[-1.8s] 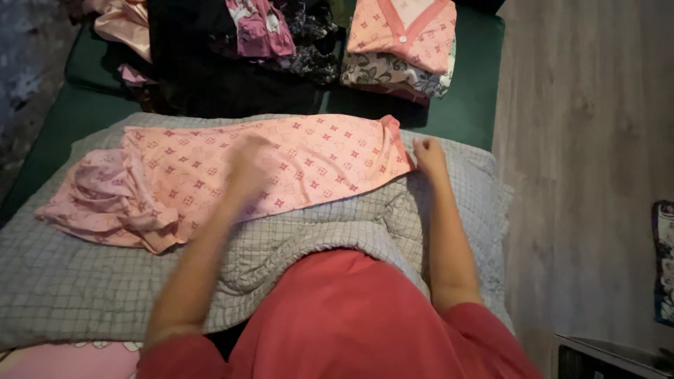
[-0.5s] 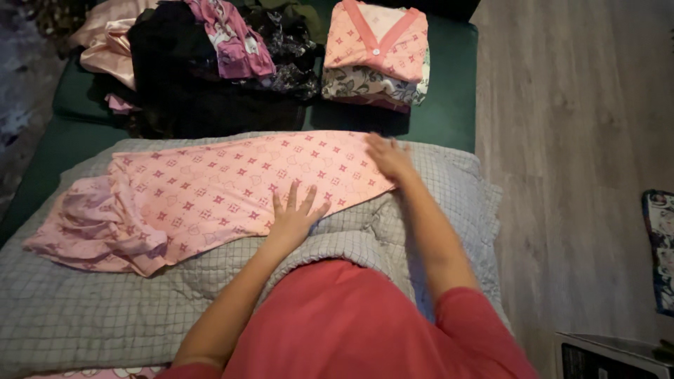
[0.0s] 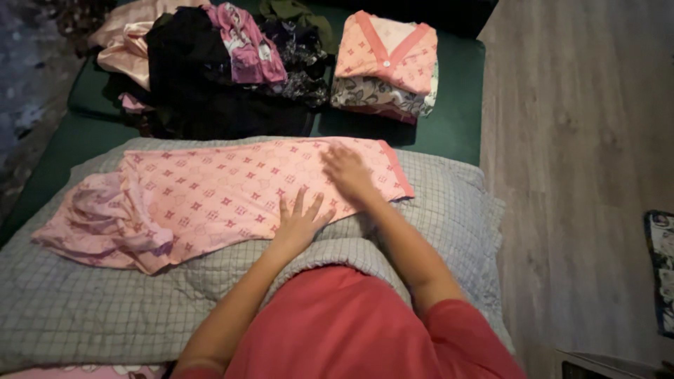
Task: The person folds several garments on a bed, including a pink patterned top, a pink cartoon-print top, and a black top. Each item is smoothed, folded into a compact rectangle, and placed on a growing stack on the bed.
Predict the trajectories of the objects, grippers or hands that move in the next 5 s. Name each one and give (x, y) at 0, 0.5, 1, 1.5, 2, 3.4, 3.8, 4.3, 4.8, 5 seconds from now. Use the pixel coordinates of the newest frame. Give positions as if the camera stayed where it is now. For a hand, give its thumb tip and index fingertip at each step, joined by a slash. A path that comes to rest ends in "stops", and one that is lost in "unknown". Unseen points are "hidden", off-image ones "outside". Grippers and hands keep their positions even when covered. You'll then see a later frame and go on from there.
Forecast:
pink patterned pajama pants: (223, 198) (229, 198) (228, 198) (227, 196) (232, 197) (233, 192) (229, 198) (222, 195) (293, 188) (288, 190)
left hand: (316, 222)/(333, 211) (318, 220)/(334, 210) (320, 223)/(335, 211) (315, 225)/(332, 213) (316, 206)/(311, 178) (197, 195)/(183, 183) (90, 221)/(49, 204) (201, 241)/(208, 263) (176, 248)/(183, 250) (147, 248)/(149, 242)
right hand: (325, 173)/(322, 154) (359, 160)/(363, 142) (365, 167)/(368, 148) (323, 184)/(320, 163) (363, 166)/(370, 151) (362, 164)/(370, 150) (366, 161)/(372, 149) (388, 154)/(392, 160) (500, 147)/(511, 139) (487, 175)/(497, 168)

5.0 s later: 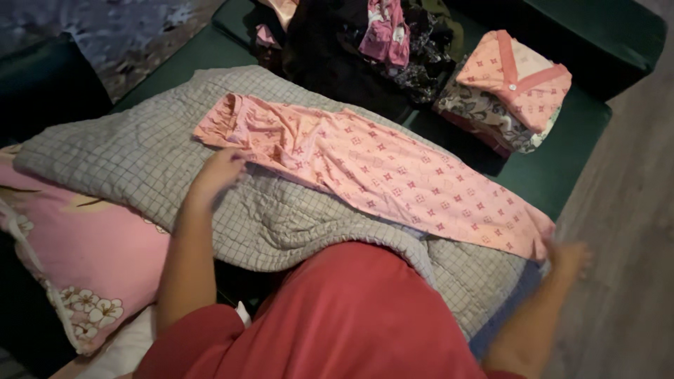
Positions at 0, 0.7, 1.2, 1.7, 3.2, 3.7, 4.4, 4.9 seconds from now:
pink patterned pajama pants: (374, 168) (376, 156) (372, 155) (371, 154) (369, 158) (376, 161) (374, 167) (368, 168)
left hand: (243, 162)/(245, 159) (229, 106)/(245, 98) (215, 110)/(226, 97) (233, 148)/(234, 139) (309, 191)/(309, 186) (221, 137)/(211, 132) (199, 138)/(198, 125) (348, 114)/(338, 111)
right hand: (575, 245)/(589, 243) (378, 185)/(377, 181) (368, 196)/(368, 188) (369, 192)/(380, 186) (361, 213)/(360, 207) (358, 203)/(361, 195) (360, 210)/(356, 207) (376, 186)/(381, 160)

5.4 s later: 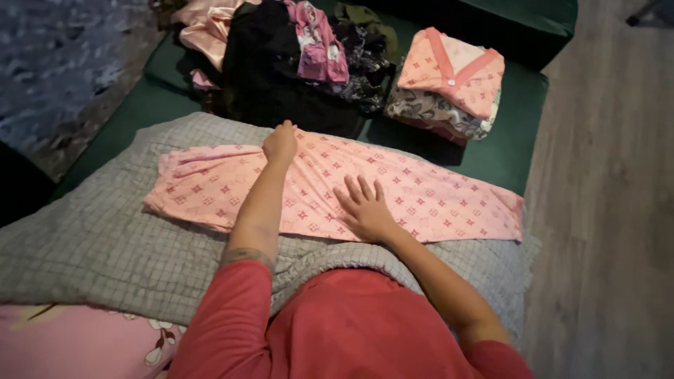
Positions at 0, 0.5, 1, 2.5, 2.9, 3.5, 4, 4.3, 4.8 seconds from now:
pink patterned pajama pants: (326, 187) (322, 185) (322, 188) (326, 186) (298, 183) (275, 180) (287, 181) stops
left hand: (295, 125)/(289, 128) (381, 200)/(375, 170) (384, 207)/(373, 170) (389, 210)/(388, 179) (339, 163)/(346, 163) (311, 189)/(311, 157) (403, 229)/(414, 208) (397, 246)/(408, 230) (400, 245)/(414, 228)
right hand: (341, 218)/(338, 190) (384, 157)/(389, 153) (375, 188)/(376, 167) (512, 209)/(511, 214) (415, 180)/(417, 163) (391, 189)/(399, 172) (410, 151)/(412, 150) (410, 133)/(411, 139) (408, 150)/(409, 149)

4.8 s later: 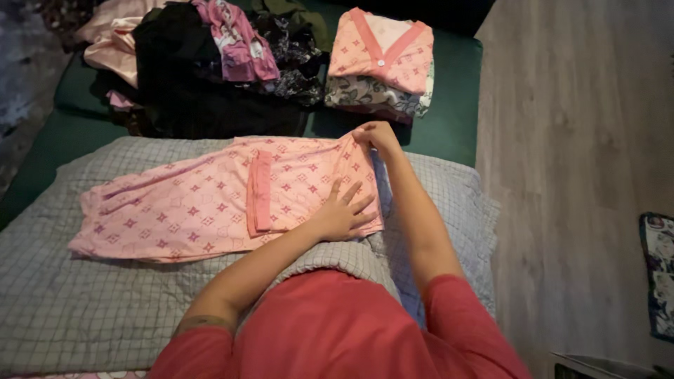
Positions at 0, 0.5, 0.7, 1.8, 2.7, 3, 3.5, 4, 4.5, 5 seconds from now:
pink patterned pajama pants: (236, 197) (233, 201) (230, 197) (232, 197) (260, 195) (275, 191) (275, 199) stops
left hand: (363, 235)/(374, 215) (336, 173)/(335, 156) (314, 166)/(307, 146) (304, 195)/(296, 173) (324, 198)/(315, 172) (331, 198)/(324, 168) (237, 192)/(226, 174) (198, 187)/(179, 170) (163, 200)/(154, 180) (333, 198)/(322, 173)
right hand: (355, 137)/(356, 136) (346, 155)/(343, 148) (334, 162)/(334, 145) (367, 209)/(375, 182) (401, 180)/(396, 151) (398, 175)/(397, 157) (321, 190)/(322, 168) (322, 189)/(323, 166) (322, 190)/(323, 167) (332, 196)/(330, 171)

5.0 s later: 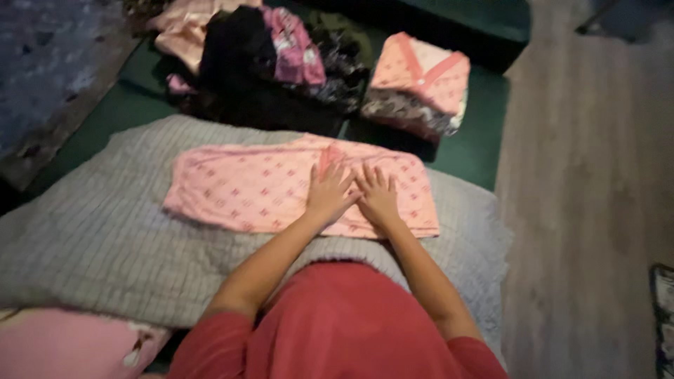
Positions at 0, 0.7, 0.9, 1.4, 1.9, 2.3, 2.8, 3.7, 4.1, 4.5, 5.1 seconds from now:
pink patterned pajama pants: (303, 187) (300, 188) (296, 189) (298, 188) (294, 187) (295, 187) (301, 186) (306, 186) (363, 179) (365, 181) (308, 185)
left hand: (359, 193)/(352, 169) (349, 199)/(337, 170) (348, 200)/(335, 171) (349, 196)/(337, 168) (349, 194)/(336, 167) (350, 194)/(337, 165) (375, 179)/(368, 153) (253, 172)/(235, 154) (260, 185)/(245, 160) (263, 178)/(257, 158) (260, 179)/(260, 160)
right hand: (356, 194)/(358, 170) (352, 185)/(350, 165) (385, 173)/(386, 157) (355, 192)/(356, 171) (405, 187)/(422, 166) (414, 220)/(424, 199) (394, 169)/(397, 158) (427, 201)/(424, 175) (494, 170)/(494, 136) (454, 159)/(456, 115) (307, 187)/(302, 162)

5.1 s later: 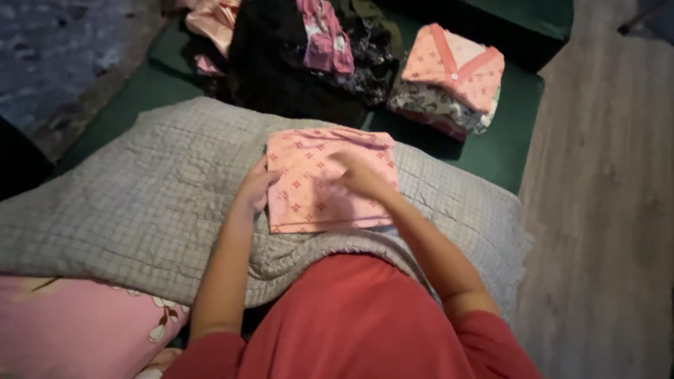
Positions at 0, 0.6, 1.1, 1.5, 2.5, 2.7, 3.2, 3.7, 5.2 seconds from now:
pink patterned pajama pants: (331, 179) (328, 179) (329, 181) (331, 186) (330, 180) (334, 177) (333, 176) (331, 177) (415, 84)
left hand: (284, 169)/(284, 150) (374, 213)/(384, 188) (377, 228)/(382, 210) (377, 230)/(384, 213) (301, 179)/(292, 153) (319, 199)/(311, 172) (377, 203)/(383, 177) (345, 207)/(341, 178) (336, 30)/(346, 27)
right hand: (330, 181)/(327, 155) (383, 145)/(381, 142) (389, 117)/(392, 111) (371, 138)/(372, 134) (384, 176)/(386, 165) (392, 212)/(397, 209) (397, 230)/(401, 236) (378, 193)/(393, 163) (484, 89)/(481, 51)

